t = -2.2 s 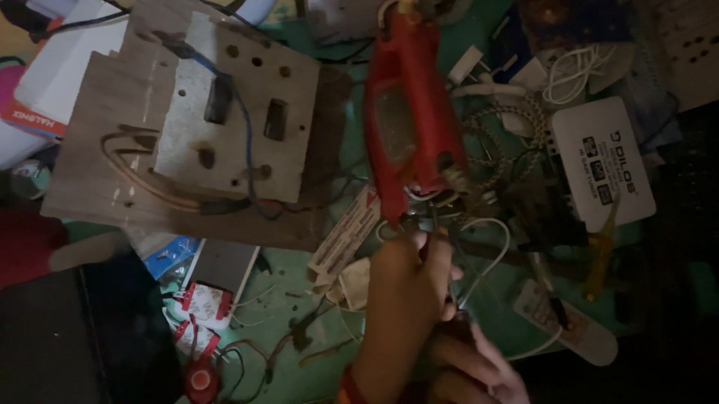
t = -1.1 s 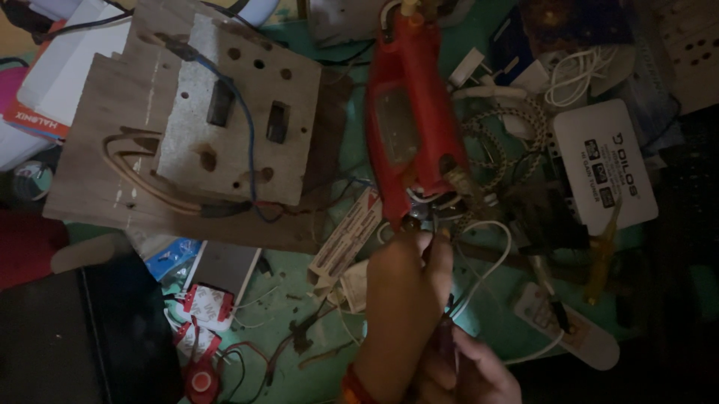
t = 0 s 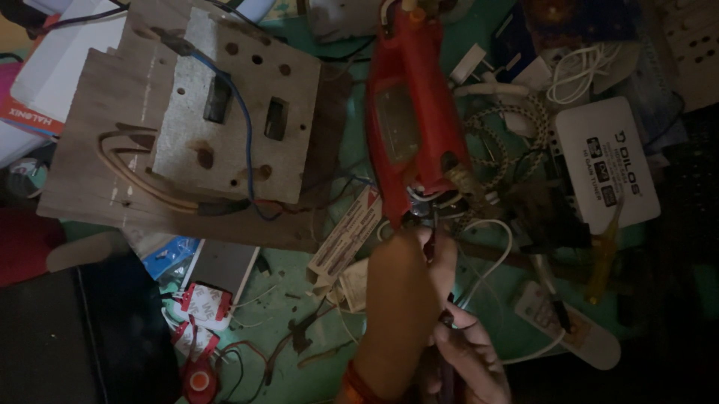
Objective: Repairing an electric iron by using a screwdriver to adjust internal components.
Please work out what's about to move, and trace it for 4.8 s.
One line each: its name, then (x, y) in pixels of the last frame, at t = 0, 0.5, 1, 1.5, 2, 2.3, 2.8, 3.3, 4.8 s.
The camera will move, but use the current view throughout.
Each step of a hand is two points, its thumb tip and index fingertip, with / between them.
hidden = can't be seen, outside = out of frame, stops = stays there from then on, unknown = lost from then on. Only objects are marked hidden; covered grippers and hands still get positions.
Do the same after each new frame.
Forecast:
left hand: (444, 234)/(438, 253) (444, 232)/(438, 250) (442, 229)/(438, 245) (448, 231)/(443, 245) (450, 231)/(441, 240) (453, 244)/(433, 243) (448, 248)/(442, 238) (443, 233)/(439, 252) (450, 229)/(431, 228)
right hand: (447, 326)/(440, 306) (450, 327)/(426, 309) (452, 327)/(418, 312) (463, 330)/(435, 330) (465, 327)/(438, 324) (460, 338)/(439, 353) (463, 339)/(440, 326) (462, 366)/(434, 357) (467, 338)/(449, 316)

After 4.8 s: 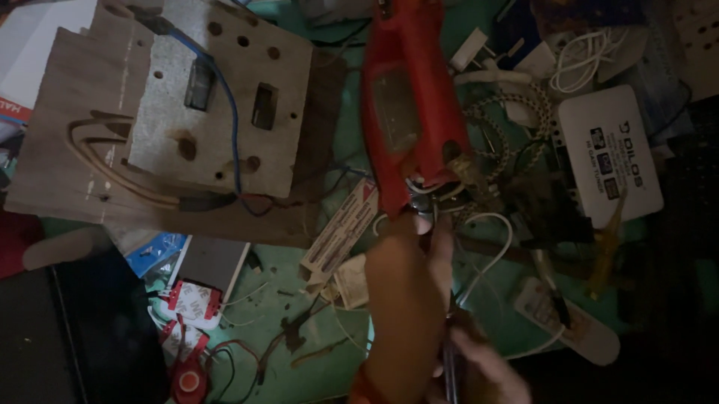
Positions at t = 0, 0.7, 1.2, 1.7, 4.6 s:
left hand: (448, 227)/(428, 226) (432, 248)/(432, 234) (439, 226)/(436, 245) (441, 212)/(399, 145) (419, 186)/(408, 135)
right hand: (463, 337)/(445, 314) (462, 326)/(434, 341) (470, 325)/(439, 312) (487, 337)/(445, 313) (617, 401)/(594, 367)

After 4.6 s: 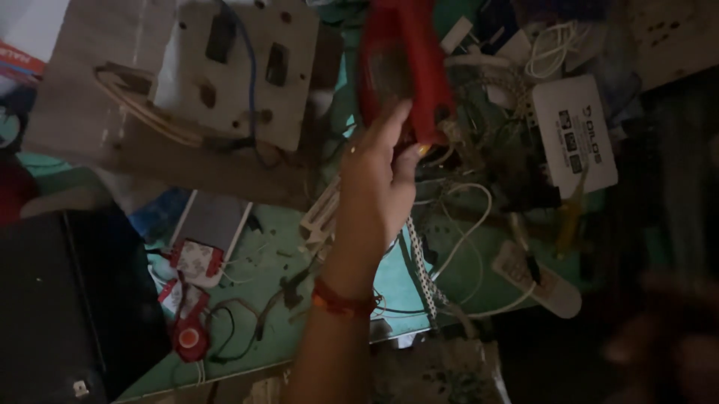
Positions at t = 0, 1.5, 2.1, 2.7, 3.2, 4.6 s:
screwdriver with dark red handle: hidden (470, 264) (468, 262) (451, 268) (443, 268) (433, 265)
left hand: (415, 144)/(407, 97) (412, 151)/(407, 103) (413, 151)/(406, 104) (408, 151)/(404, 103) (402, 151)/(400, 105) (394, 150)/(398, 112)
right hand: (581, 331)/(563, 311) (488, 255)/(457, 270) (489, 255)/(458, 271) (471, 266)/(437, 273) (466, 262)/(445, 257) (427, 267)/(423, 262)

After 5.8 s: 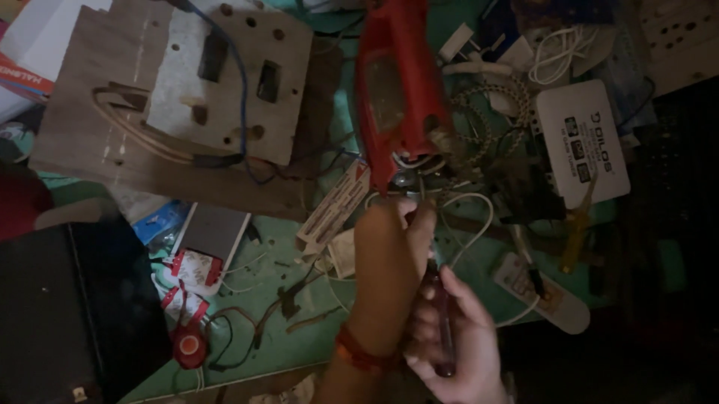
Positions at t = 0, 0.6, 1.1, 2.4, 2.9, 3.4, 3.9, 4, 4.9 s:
red electric iron: (401, 88) (401, 88) (401, 88) (401, 88) (400, 72) (407, 88) (402, 80) stops
screwdriver with dark red handle: (436, 275) (427, 269) (431, 270) (447, 263) (446, 270) (457, 283) (457, 273) (450, 271) (437, 271)
left hand: (428, 203)/(424, 232) (425, 199)/(421, 235) (427, 196)/(426, 227) (398, 140)/(394, 129) (474, 157)/(411, 94) (456, 149)/(432, 123) (453, 143)/(433, 124) (450, 141)/(430, 121) (456, 140)/(431, 114)
right hand: (452, 277)/(433, 295) (424, 283)/(413, 286) (435, 268)/(417, 283) (460, 260)/(463, 290) (461, 269)/(460, 298) (470, 284)/(460, 315) (470, 269)/(465, 299) (457, 272)/(449, 303) (461, 277)/(440, 284)

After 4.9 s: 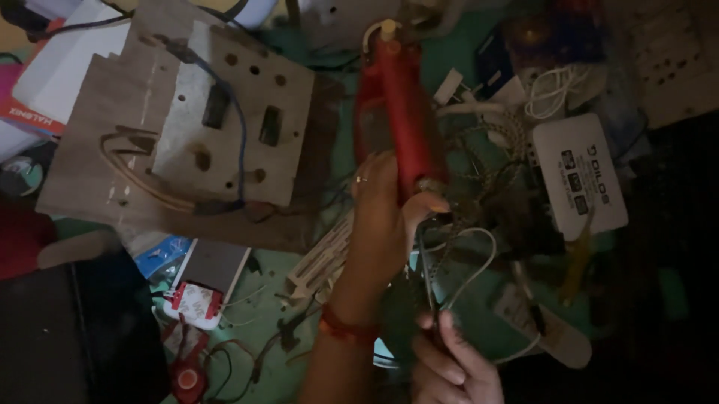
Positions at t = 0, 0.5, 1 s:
screwdriver with dark red handle: (434, 311) (425, 311) (461, 305)
right hand: (457, 317)/(437, 326) (415, 313)/(412, 298) (484, 319)/(453, 304)

